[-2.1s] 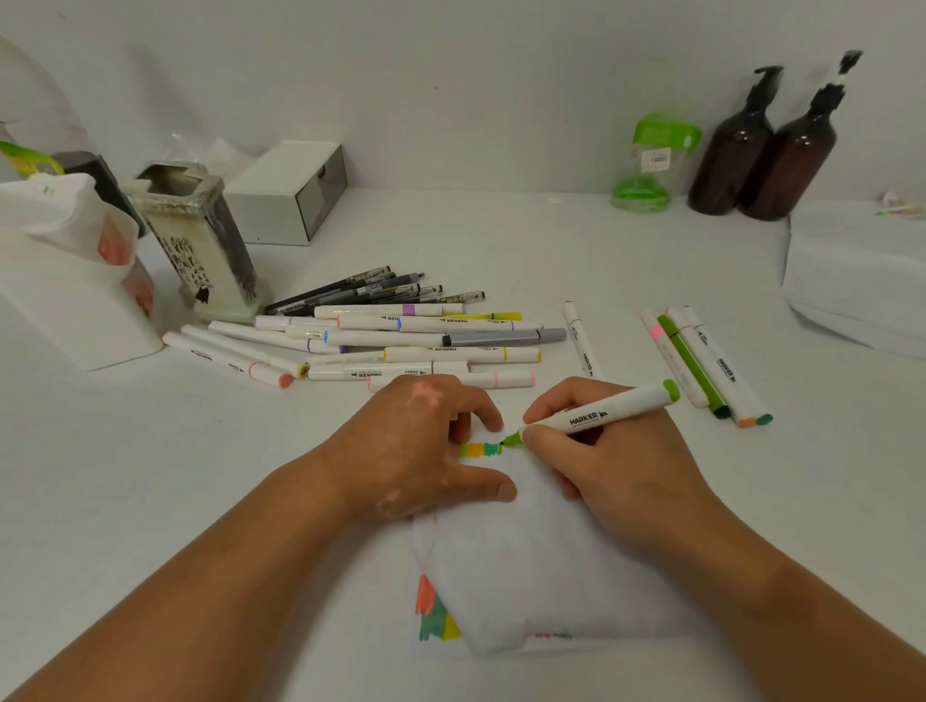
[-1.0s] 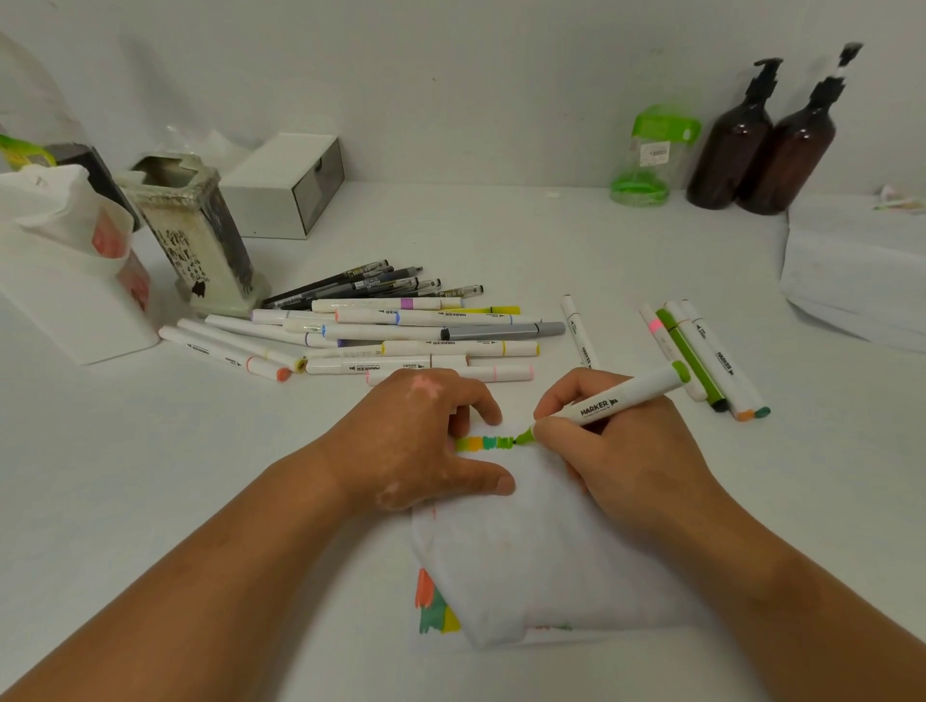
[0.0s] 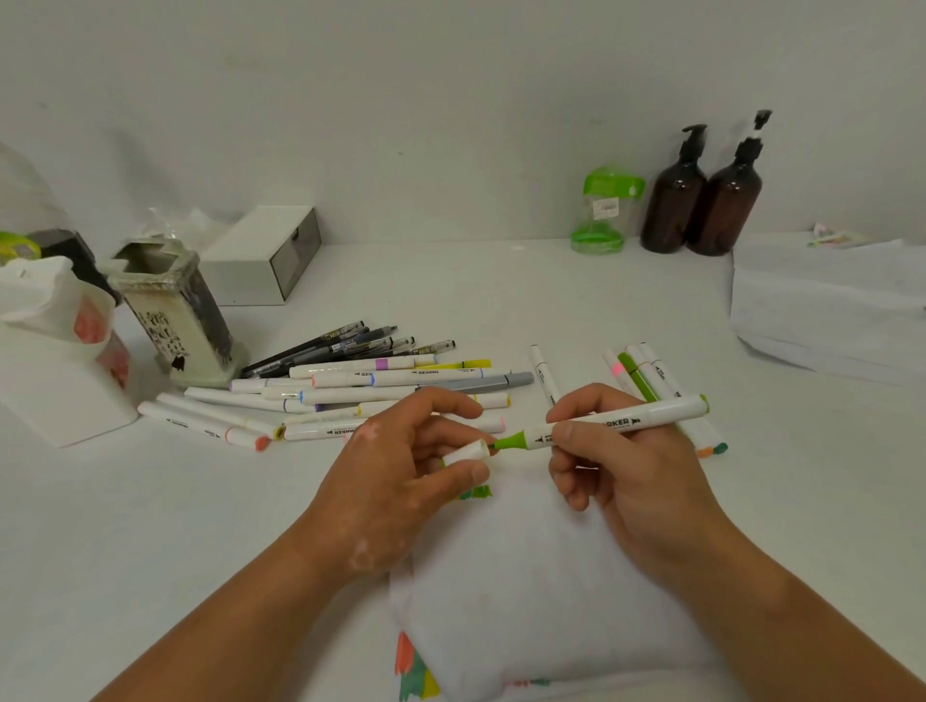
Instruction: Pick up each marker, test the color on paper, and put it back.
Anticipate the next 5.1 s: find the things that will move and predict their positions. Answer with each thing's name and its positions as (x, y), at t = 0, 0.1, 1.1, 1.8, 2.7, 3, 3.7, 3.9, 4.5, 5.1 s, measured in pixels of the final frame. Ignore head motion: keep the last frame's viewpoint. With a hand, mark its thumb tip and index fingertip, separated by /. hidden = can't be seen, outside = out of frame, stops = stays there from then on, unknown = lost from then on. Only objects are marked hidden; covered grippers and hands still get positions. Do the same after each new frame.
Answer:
white marker with green tip: (605, 423) (595, 430) (535, 498) (595, 390) (581, 376) stops
white marker with pink tip: (470, 426) (470, 426) (470, 426) (470, 426) (414, 433) (525, 398) (536, 430) (540, 430) (586, 423) (555, 450)
left hand: (484, 472)/(484, 419) (495, 475)/(492, 426) (472, 468)/(491, 440) (435, 441)/(434, 445) (370, 391)/(376, 396) (394, 397)/(404, 395) (498, 467)/(511, 447) (508, 457)/(506, 462) (511, 529)/(490, 453) (506, 530)/(489, 462)
right hand: (554, 437)/(551, 434) (541, 445)/(539, 442) (533, 501)/(523, 484) (601, 398)/(616, 388) (490, 426)/(467, 405) (521, 442)/(509, 418) (513, 456)/(514, 433) (508, 455)/(508, 436) (536, 428)/(521, 435) (501, 473)/(508, 472)

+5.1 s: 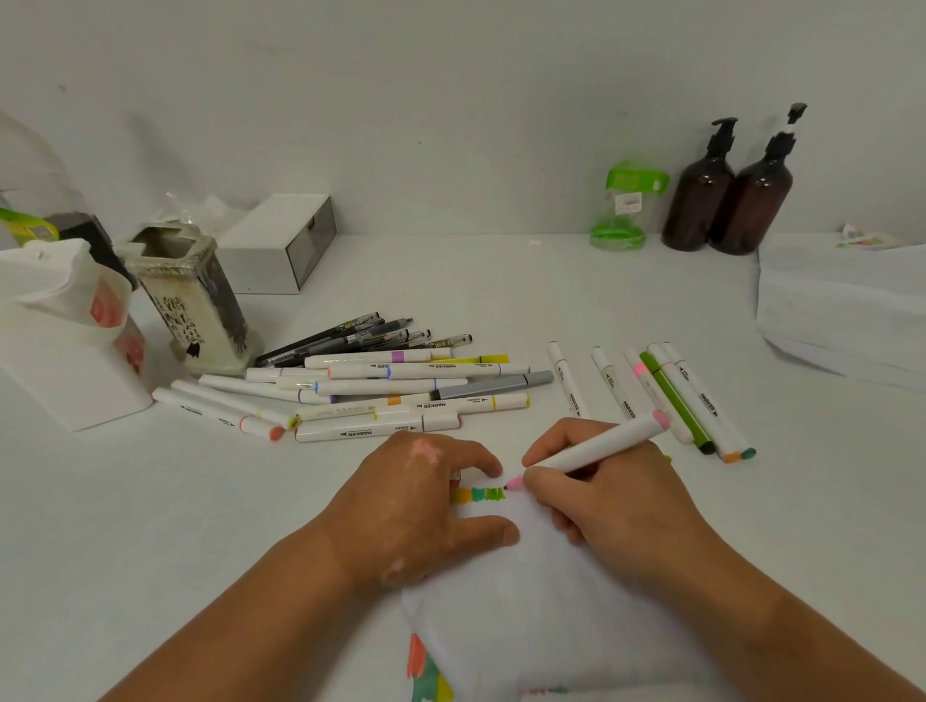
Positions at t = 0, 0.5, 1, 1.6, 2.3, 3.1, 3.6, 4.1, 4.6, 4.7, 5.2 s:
white marker with pink tip: (589, 452) (592, 451) (597, 446) (600, 448) (631, 427) (669, 398) (614, 418) (627, 415) (578, 493) (595, 473) (626, 375)
left hand: (526, 531)/(507, 460) (525, 533)/(507, 461) (526, 533)/(507, 457) (527, 534)/(510, 458) (514, 507)/(500, 436) (497, 444)/(496, 414) (512, 455)/(518, 425) (518, 451)/(524, 438) (494, 449)/(512, 414) (488, 442)/(494, 395) (479, 449)/(476, 435)
right hand: (521, 472)/(529, 472) (524, 475)/(530, 477) (525, 470)/(535, 472) (529, 469)/(538, 473) (552, 438)/(555, 435) (587, 407)/(584, 414) (548, 435)/(541, 423) (545, 433)/(540, 427) (556, 495)/(537, 463) (569, 478)/(553, 443) (642, 387)/(650, 391)

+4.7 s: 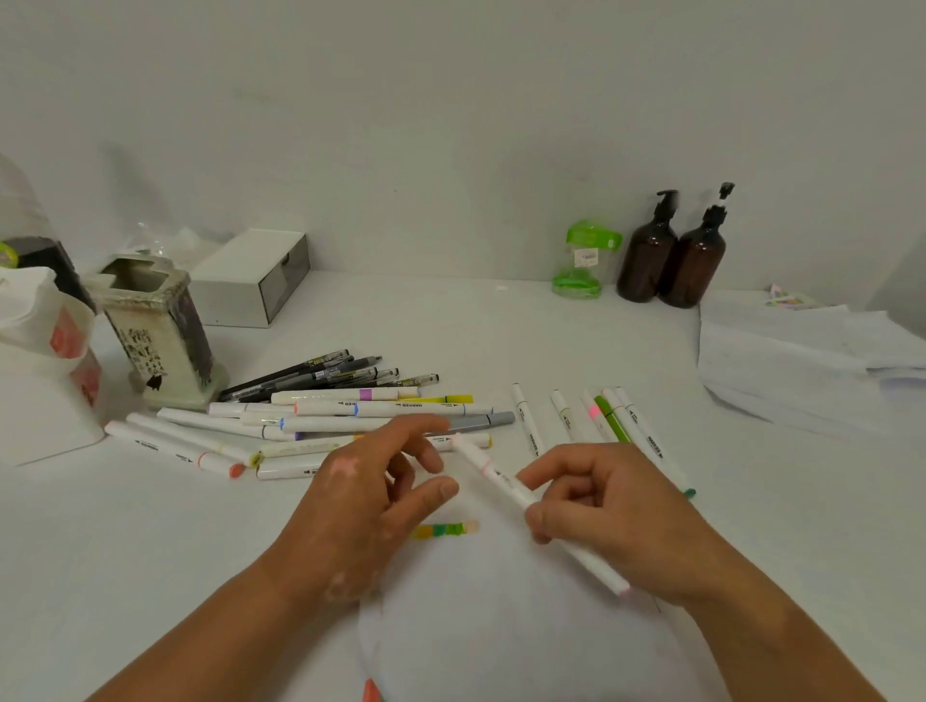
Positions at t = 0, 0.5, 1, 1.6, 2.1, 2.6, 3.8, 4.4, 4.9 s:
white marker with pink tip: (538, 512) (574, 420) (602, 414) stops
white marker with yellow tip: (444, 443) (444, 443) (412, 449) (465, 448) (532, 459) (533, 469) (555, 485) stops
left hand: (450, 481)/(456, 436) (441, 488)/(439, 474) (443, 501)/(432, 498) (441, 506)/(431, 507) (470, 504)/(475, 483) (481, 496)/(489, 491) (483, 566)/(467, 502) stops
right hand: (524, 517)/(511, 484) (594, 429)/(603, 434) (451, 442)/(441, 430) (495, 452)/(479, 432) (503, 505)/(493, 472) (502, 500)/(497, 470) (491, 505)/(492, 497) (496, 511)/(495, 508) (500, 505)/(502, 510)

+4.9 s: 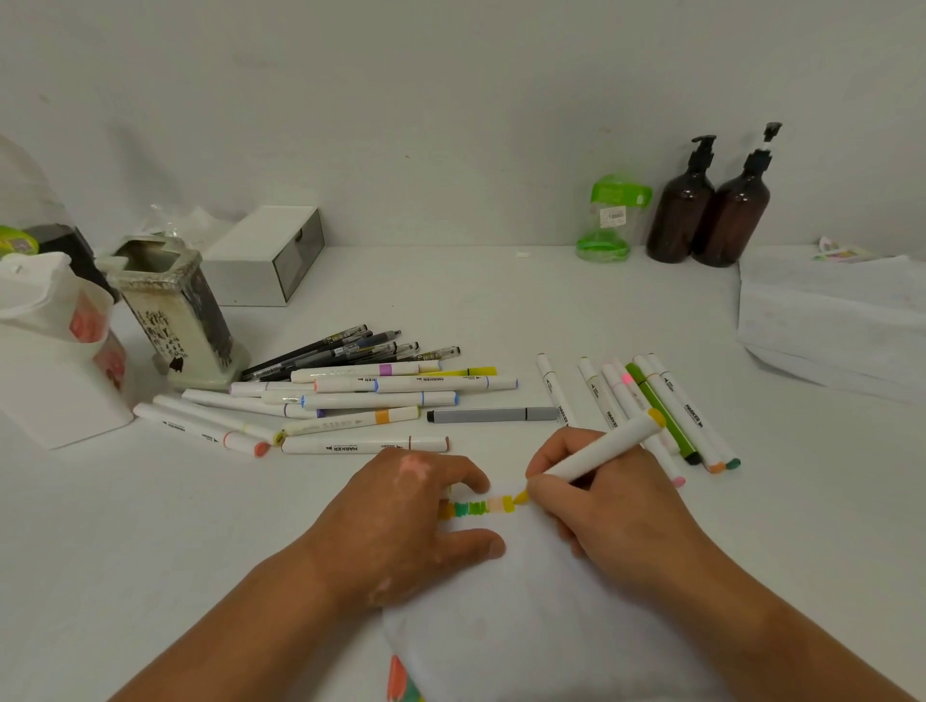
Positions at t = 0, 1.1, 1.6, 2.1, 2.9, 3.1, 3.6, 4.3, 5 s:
white marker with yellow tip: (593, 456) (639, 420) (581, 444) (580, 445) (617, 418) (592, 398) hidden hidden (589, 398)
grey marker with black end: (492, 414) (492, 414) (492, 414) (492, 414) (492, 414) (492, 414) (473, 415) (552, 411) (559, 451)
left hand: (513, 540)/(494, 475) (466, 449)/(468, 431) (499, 471)/(511, 449) (495, 463)/(508, 446) (478, 456)/(482, 441) (483, 466)/(487, 468) (471, 469)/(458, 481) (475, 469)/(474, 457) (517, 472)/(515, 494)
right hand: (529, 479)/(531, 485) (575, 432)/(576, 432) (535, 461)/(529, 441) (526, 459)/(525, 435) (614, 414)/(613, 407) (599, 413)/(601, 414) (514, 400)/(493, 383) (544, 424)/(544, 409) (519, 468)/(516, 460)

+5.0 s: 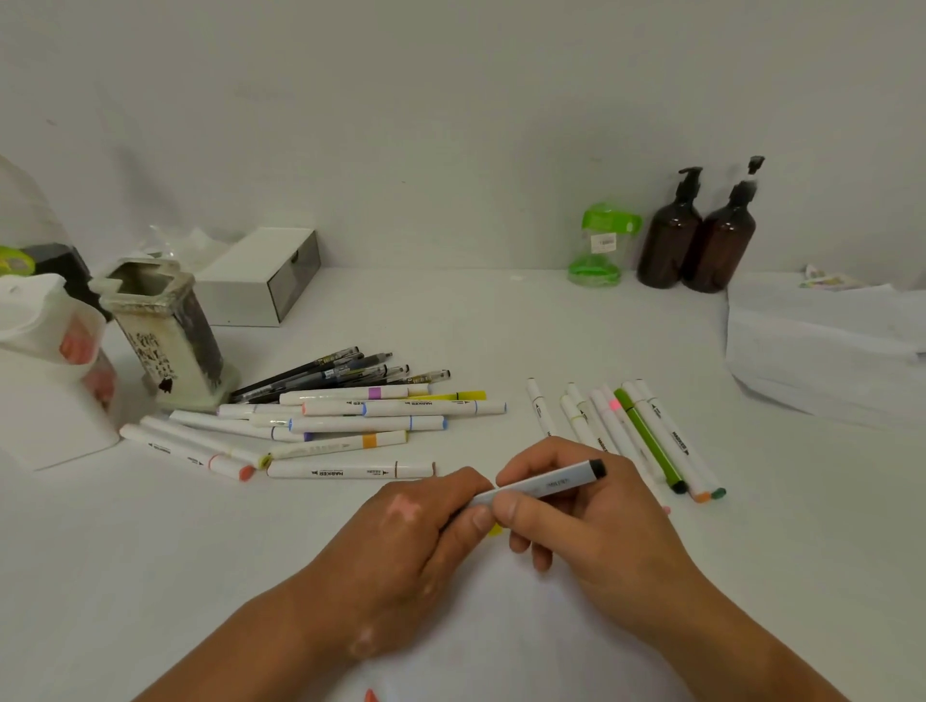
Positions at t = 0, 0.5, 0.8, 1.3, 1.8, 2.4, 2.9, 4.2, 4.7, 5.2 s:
grey marker with black end: (535, 485) (585, 469) (569, 483) (543, 502) (545, 506) (551, 502) (571, 488) (545, 487) (547, 497) (499, 505)
left hand: (498, 502)/(497, 524) (516, 569)/(497, 492) (503, 588)/(481, 499) (493, 592)/(478, 498) (492, 591)/(476, 501) (492, 593)/(477, 502) (490, 590)/(472, 498) (474, 504)/(501, 494) (477, 512)/(499, 520) (453, 488)/(467, 474)
right hand: (499, 499)/(497, 490) (539, 470)/(541, 485) (519, 487)/(510, 500) (506, 504)/(502, 516) (507, 512)/(509, 522) (515, 506)/(516, 517) (528, 490)/(527, 504) (524, 489)/(519, 481) (514, 506)/(517, 493) (521, 516)/(520, 495)

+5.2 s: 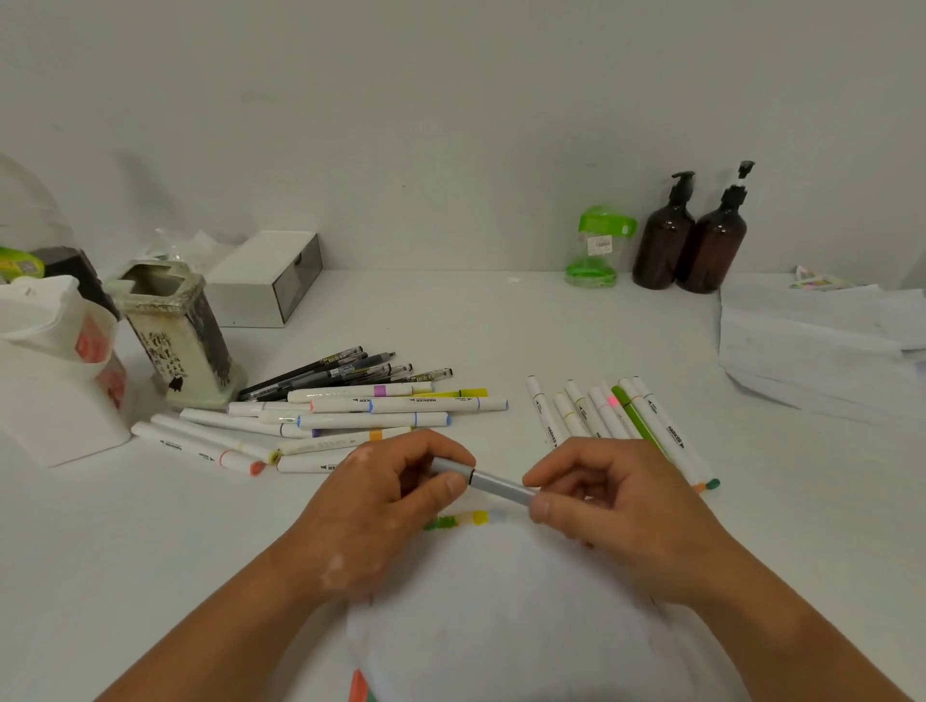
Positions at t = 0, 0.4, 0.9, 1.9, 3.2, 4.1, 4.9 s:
grey marker with black end: (506, 489) (667, 380) (669, 419) (672, 437) stops
white marker with blue tip: (409, 405) (409, 405) (409, 405) (401, 405) (545, 465) (569, 468) (546, 486)
left hand: (459, 479)/(473, 465) (464, 478)/(468, 447) (469, 490)/(476, 471) (471, 498)/(471, 498) (484, 492)/(508, 495) (486, 566)/(473, 493) (483, 564)/(470, 494)
right hand: (525, 505)/(525, 484) (660, 392)/(664, 398) (702, 432)/(685, 449) (481, 401)/(453, 386) (515, 470)/(503, 470) (504, 491)/(496, 485) (490, 504)/(481, 490)

